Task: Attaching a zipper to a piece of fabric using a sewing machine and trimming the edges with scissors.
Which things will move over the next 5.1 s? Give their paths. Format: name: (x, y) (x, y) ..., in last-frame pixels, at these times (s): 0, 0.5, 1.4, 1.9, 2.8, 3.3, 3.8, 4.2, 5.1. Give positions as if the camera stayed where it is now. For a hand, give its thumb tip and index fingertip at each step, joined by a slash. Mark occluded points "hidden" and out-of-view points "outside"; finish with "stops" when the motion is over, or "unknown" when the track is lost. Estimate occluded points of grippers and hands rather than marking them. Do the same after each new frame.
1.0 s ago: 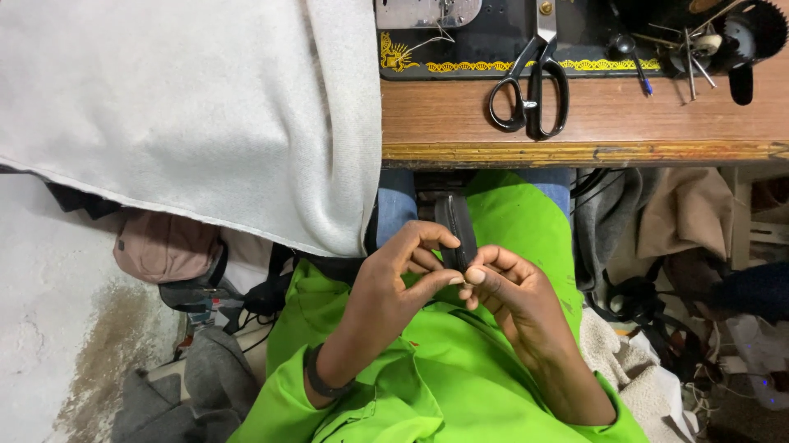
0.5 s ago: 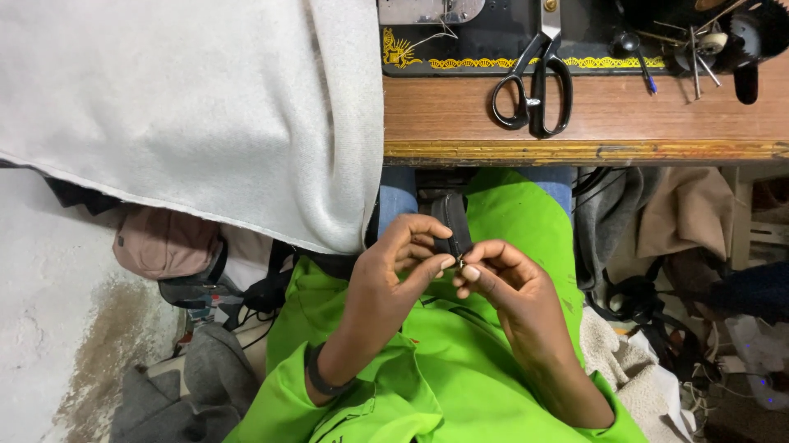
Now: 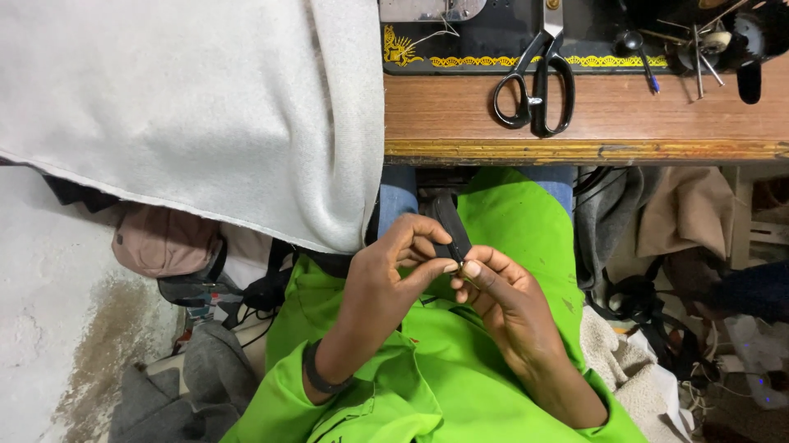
black zipper with metal slider: (450, 224) (463, 229) (468, 240) (477, 254) (485, 238) (484, 240) (475, 247) (476, 238) (480, 281)
left hand: (456, 263)/(445, 244) (449, 272)/(449, 249) (449, 281)/(449, 275) (449, 278)/(454, 272) (456, 269)/(459, 264) (454, 277)/(456, 266) (442, 269)/(447, 270) (452, 265)/(465, 256) (431, 251)/(452, 240)
right hand: (469, 266)/(464, 263) (467, 264)/(463, 262) (467, 279)/(463, 281) (496, 292)/(491, 283) (475, 272)/(481, 275) (469, 274)/(474, 273) (458, 279)/(463, 258) (460, 275)/(460, 262) (502, 328)/(503, 327)

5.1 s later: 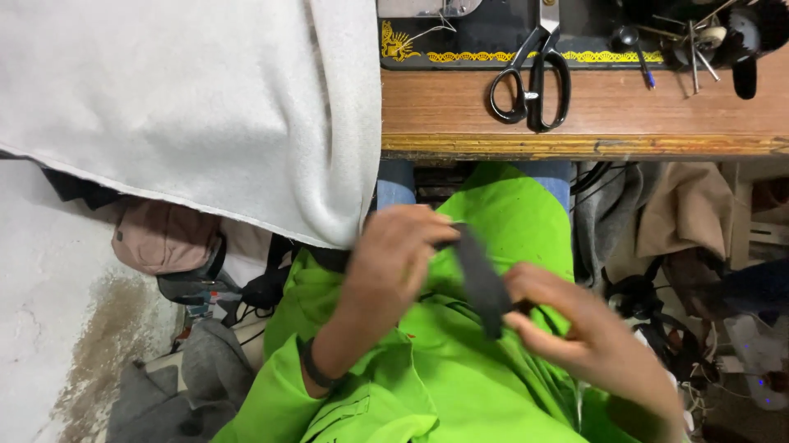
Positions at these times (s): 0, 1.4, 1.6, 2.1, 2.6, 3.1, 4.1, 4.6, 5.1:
black zipper with metal slider: (478, 277) (458, 240) (452, 245) (439, 233) (452, 246) (425, 266) (434, 268) (568, 274) (526, 307)
black-handled tailor scissors: (542, 43) (542, 43) (542, 43) (566, 91) (537, 323) (516, 310) (599, 75) (583, 76) (583, 76)
left hand: (429, 247)/(451, 236) (463, 252)/(486, 257) (460, 244)/(489, 223) (443, 227)/(471, 233) (463, 224)/(480, 247) (453, 237)/(460, 263) (461, 246)/(483, 232) (534, 310)/(548, 235) (385, 284)/(399, 295)
right hand: (500, 324)/(501, 323) (545, 206)/(542, 220) (568, 104)/(561, 88) (600, 139)/(573, 137) (554, 384)/(542, 369) (512, 344)/(537, 354) (584, 155)/(616, 119) (614, 263)/(572, 257) outside/(785, 305)

